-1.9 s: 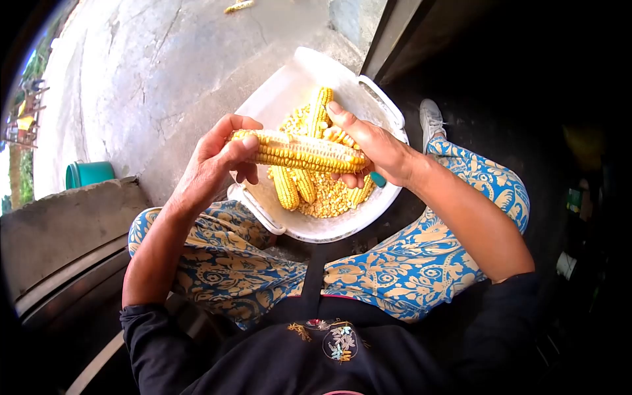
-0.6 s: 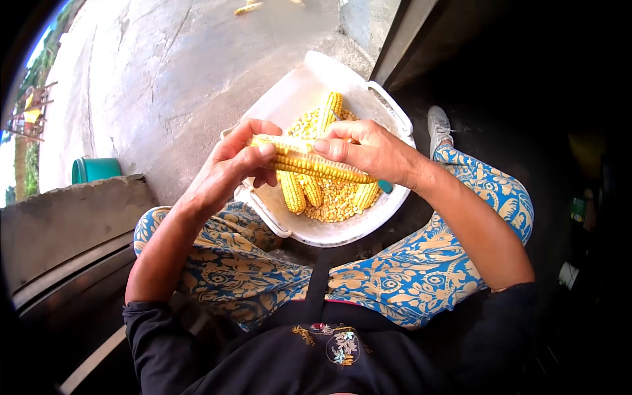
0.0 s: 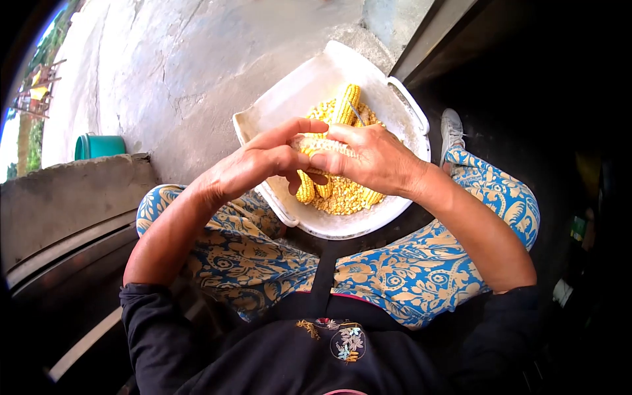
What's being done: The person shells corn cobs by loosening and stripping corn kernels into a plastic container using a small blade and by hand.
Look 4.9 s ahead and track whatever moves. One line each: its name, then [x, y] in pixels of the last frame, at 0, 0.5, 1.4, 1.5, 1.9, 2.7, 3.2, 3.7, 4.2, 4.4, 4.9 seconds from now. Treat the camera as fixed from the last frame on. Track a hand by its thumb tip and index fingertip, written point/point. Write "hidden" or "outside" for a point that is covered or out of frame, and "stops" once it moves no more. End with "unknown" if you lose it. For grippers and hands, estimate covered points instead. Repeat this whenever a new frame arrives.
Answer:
corn cob: [334, 161] [332, 163] [327, 181] [326, 181] [344, 169] [338, 168] [339, 167] [326, 152] [318, 163] [321, 179] [312, 169]
left hand: [306, 159]/[325, 133] [317, 145]/[319, 144] [308, 140]/[315, 158] [308, 136]/[314, 155] [328, 169]/[328, 134] [326, 184]/[322, 146] [327, 186]/[318, 150] [313, 149]/[302, 125] [304, 178]/[305, 132] [299, 186]/[304, 166] [288, 174]/[289, 157]
right hand: [315, 159]/[326, 148] [330, 135]/[326, 141] [319, 161]/[323, 162] [317, 162]/[319, 161] [335, 132]/[336, 141] [319, 149]/[322, 150] [324, 142]/[328, 151] [326, 146]/[329, 143] [325, 148]/[330, 153] [319, 163]/[323, 166] [323, 160]/[331, 163]

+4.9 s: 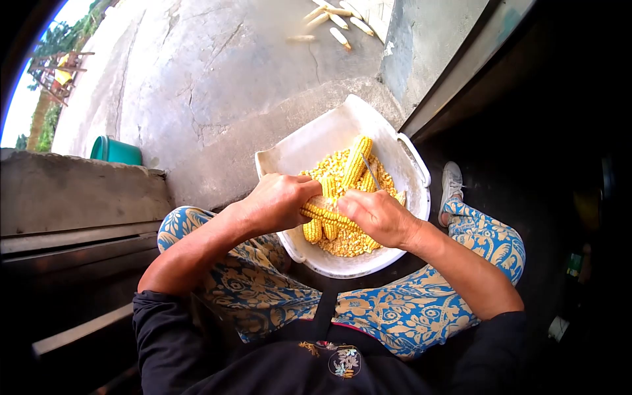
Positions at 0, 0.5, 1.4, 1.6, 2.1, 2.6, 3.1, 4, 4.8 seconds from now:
corn cob: [329, 210] [337, 198] [332, 204] [334, 206] [328, 196] [333, 205] [332, 212] stops
left hand: [306, 213]/[310, 198] [307, 203]/[309, 186] [307, 216]/[310, 201] [309, 218]/[309, 203] [307, 193]/[302, 182] [301, 203]/[300, 195] [306, 229]/[305, 213] [310, 229]/[312, 210] [318, 232]/[319, 214]
right hand: [341, 204]/[345, 207] [373, 160]/[357, 195] [342, 216]/[357, 206] [351, 200]/[361, 204] [357, 214]/[345, 202] [354, 222]/[351, 206] [352, 224]/[340, 190] [336, 208]/[347, 215] [328, 229]/[329, 203]

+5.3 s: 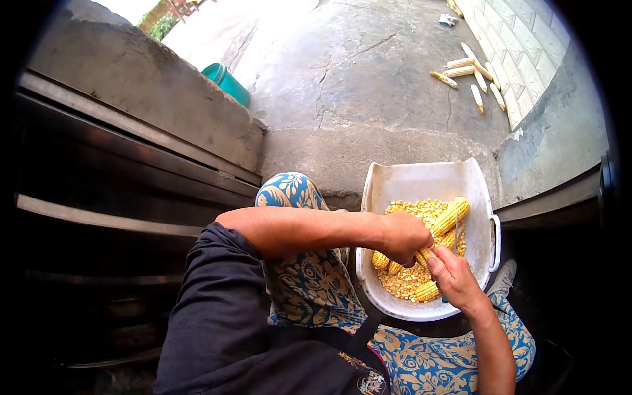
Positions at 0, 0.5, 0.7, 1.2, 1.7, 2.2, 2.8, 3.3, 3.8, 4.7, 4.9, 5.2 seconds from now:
corn cob: [427, 256] [431, 259] [431, 260] [432, 254] [429, 255] [430, 255] [432, 257] [431, 263] [431, 263] [425, 263] [424, 265] [428, 270]
left hand: [406, 264]/[414, 250] [406, 260]/[417, 247] [406, 258]/[415, 247] [415, 263]/[424, 244] [415, 267]/[414, 246] [416, 267]/[416, 246] [415, 268]/[419, 245] [408, 272]/[415, 251] [408, 263]/[416, 248] [408, 270]/[413, 254] [407, 272]/[411, 258] [406, 277]/[413, 256]
right hand: [430, 259]/[429, 259] [422, 271]/[427, 264] [417, 274]/[427, 256] [430, 259]/[436, 255] [434, 254]/[435, 257] [435, 253]/[432, 263] [424, 271]/[427, 263] [419, 276]/[426, 262] [420, 274]/[419, 267] [419, 265]/[423, 253] [422, 260]/[422, 254] [432, 255]/[426, 263]

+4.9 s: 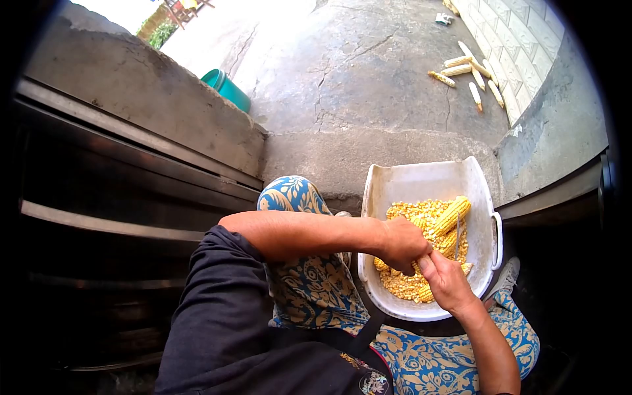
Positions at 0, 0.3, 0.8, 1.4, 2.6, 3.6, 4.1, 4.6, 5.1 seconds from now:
corn cob: [425, 265] [428, 270] [443, 275] [447, 279] [448, 266] [450, 252] [435, 259] stops
left hand: [407, 273]/[412, 258] [407, 277]/[413, 256] [430, 271]/[437, 255] [444, 250]/[440, 249] [446, 254]/[442, 235] [439, 266]/[426, 269] [423, 272]/[413, 270] [426, 263]/[434, 247] [410, 250]/[420, 239]
right hand: [422, 260]/[423, 255] [432, 255]/[427, 263] [451, 241]/[433, 251] [447, 250]/[432, 270] [428, 267]/[432, 265] [446, 256]/[458, 252] [439, 267]/[446, 257] [427, 268]/[429, 251] [438, 271]/[441, 258]

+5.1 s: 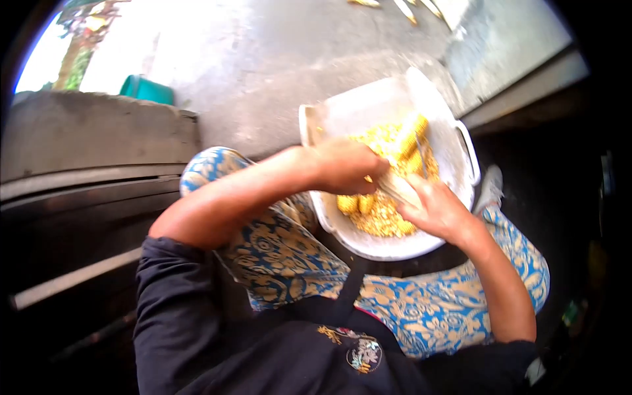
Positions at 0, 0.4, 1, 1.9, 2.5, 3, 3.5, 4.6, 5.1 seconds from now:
corn cob: [398, 188] [406, 153] [393, 197] [392, 192] [365, 204] outside [356, 3] stops
left hand: [365, 190]/[373, 174] [347, 141]/[346, 128] [353, 149]/[356, 128] [355, 152]/[356, 130] [357, 144]/[364, 121] [353, 143]/[359, 120] [366, 123]/[360, 113] [259, 40]/[269, 46] [279, 17]/[290, 25]
right hand: [405, 206]/[405, 189] [415, 190]/[421, 175] [401, 212]/[395, 194] [391, 204]/[392, 187] [374, 205]/[375, 193] [450, 71]/[444, 62] [299, 278]/[283, 210] [324, 338]/[303, 297] [344, 385]/[302, 356]

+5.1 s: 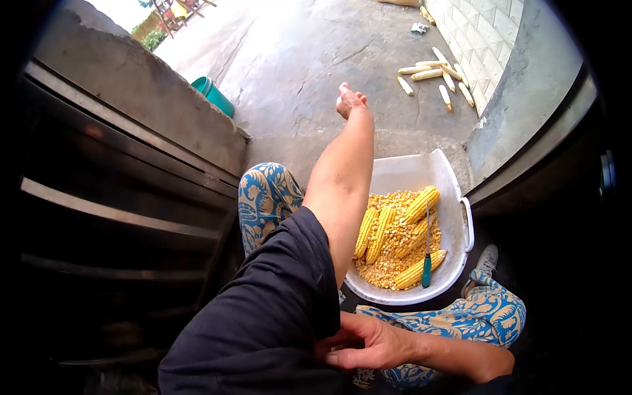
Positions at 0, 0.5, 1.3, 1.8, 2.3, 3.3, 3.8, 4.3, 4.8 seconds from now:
left hand: [347, 83]/[352, 91] [373, 148]/[376, 133] [352, 132]/[349, 121] stops
right hand: [329, 356]/[302, 321] [335, 316]/[323, 287] [339, 308]/[330, 288] [336, 311]/[333, 292] stops

